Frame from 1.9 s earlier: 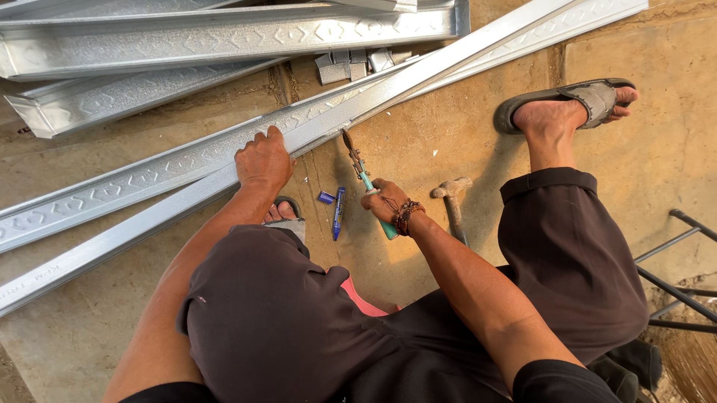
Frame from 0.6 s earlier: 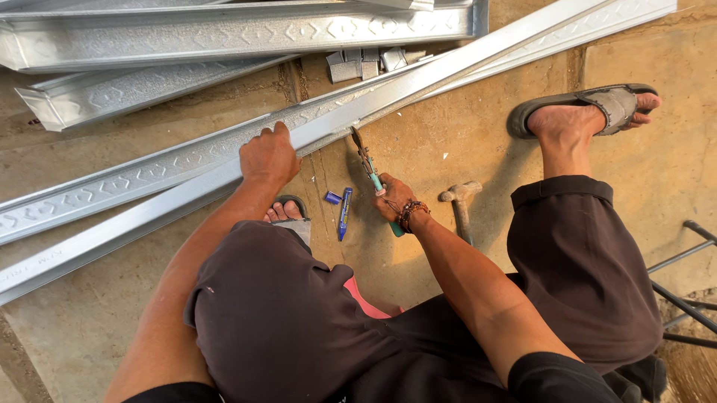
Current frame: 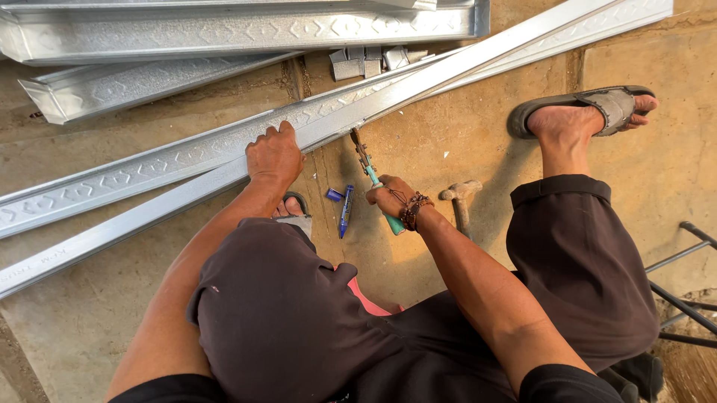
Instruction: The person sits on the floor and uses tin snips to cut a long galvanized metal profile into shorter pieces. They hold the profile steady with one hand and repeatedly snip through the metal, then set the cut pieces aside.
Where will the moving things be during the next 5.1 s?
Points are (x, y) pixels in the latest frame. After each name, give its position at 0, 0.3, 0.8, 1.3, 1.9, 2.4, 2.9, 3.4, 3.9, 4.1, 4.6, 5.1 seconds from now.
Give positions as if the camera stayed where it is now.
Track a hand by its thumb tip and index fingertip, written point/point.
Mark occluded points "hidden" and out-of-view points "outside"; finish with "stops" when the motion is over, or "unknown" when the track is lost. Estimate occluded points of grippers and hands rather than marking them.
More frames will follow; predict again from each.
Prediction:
right hand: (370, 199)/(378, 190) (373, 203)/(380, 190) (373, 199)/(380, 192) (376, 201)/(379, 192) (377, 203)/(378, 200) (369, 204)/(375, 189) (381, 200)/(381, 197) (363, 201)/(365, 197) (358, 209)/(369, 204) (368, 206)/(372, 207) stops

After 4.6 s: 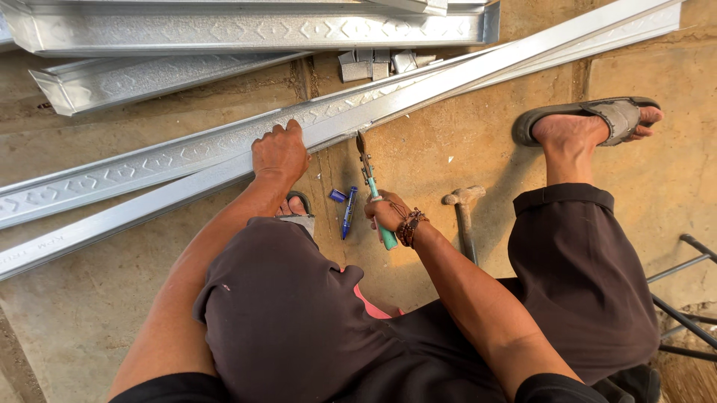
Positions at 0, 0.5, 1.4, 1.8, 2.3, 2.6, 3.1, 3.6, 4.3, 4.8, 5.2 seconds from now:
left hand: (307, 156)/(289, 136) (304, 153)/(289, 138) (307, 154)/(289, 133) (306, 154)/(291, 136) (293, 146)/(290, 138) (300, 152)/(291, 137) (294, 146)/(291, 137) stops

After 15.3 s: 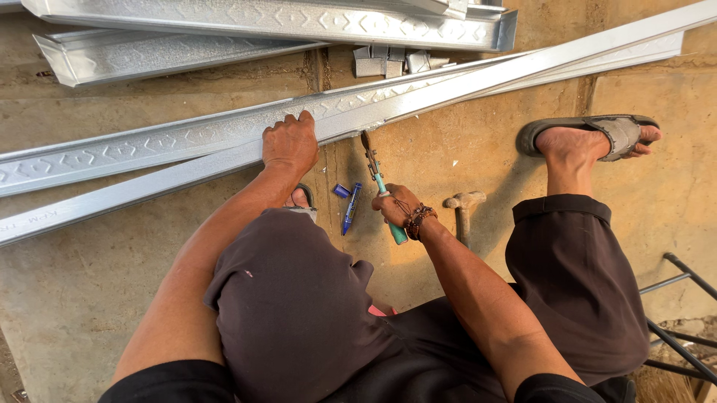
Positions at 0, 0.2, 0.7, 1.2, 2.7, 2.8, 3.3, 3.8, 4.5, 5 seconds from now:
teal-handled tin snips: (381, 185) (379, 184) (380, 186) (380, 183) (392, 183) (399, 188) (401, 201) (402, 201) (389, 198) (384, 199)
left hand: (304, 142)/(300, 129) (306, 143)/(301, 128) (303, 142)/(301, 128) (311, 143)/(298, 123) (318, 149)/(300, 119) (318, 152)/(296, 118) (317, 161)/(297, 130) (322, 166)/(299, 134) (324, 161)/(302, 135) (322, 158)/(303, 137)
right hand: (374, 206)/(380, 203) (373, 205)/(378, 204) (376, 205)/(385, 206) (378, 203)/(380, 203) (389, 202)/(396, 188) (392, 212)/(403, 190) (399, 224)/(412, 198) (404, 222)/(414, 198) (381, 217)/(389, 212) (376, 216)/(383, 214)

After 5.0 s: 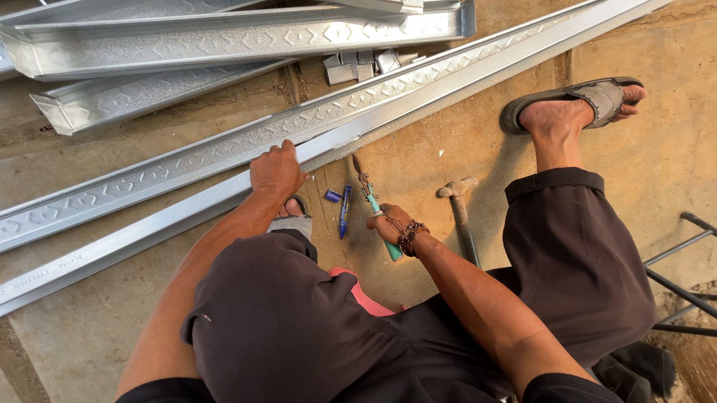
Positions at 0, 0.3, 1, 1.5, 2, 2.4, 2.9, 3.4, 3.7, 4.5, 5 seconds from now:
teal-handled tin snips: (375, 206) (372, 200) (375, 206) (369, 203) (372, 204) (366, 204) (376, 204) (370, 205) (375, 208) (384, 216) (394, 213)
left hand: (309, 175)/(288, 159) (310, 178)/(288, 161) (309, 182)/(287, 163) (309, 180)/(286, 158) (308, 181)/(286, 161) (310, 180)/(286, 158) (308, 181)/(286, 160) (309, 180)/(287, 159) (308, 183)/(286, 159) (308, 195)/(287, 170) (311, 195)/(287, 172)
right hand: (369, 224)/(377, 221) (367, 220)/(375, 213) (371, 226)/(375, 220) (368, 224)/(370, 222) (367, 227)/(371, 219) (363, 226)/(367, 222) (370, 225)/(373, 218) (368, 226)/(371, 225) (373, 221)/(377, 219) (386, 238)/(383, 222) (397, 238)/(395, 216)

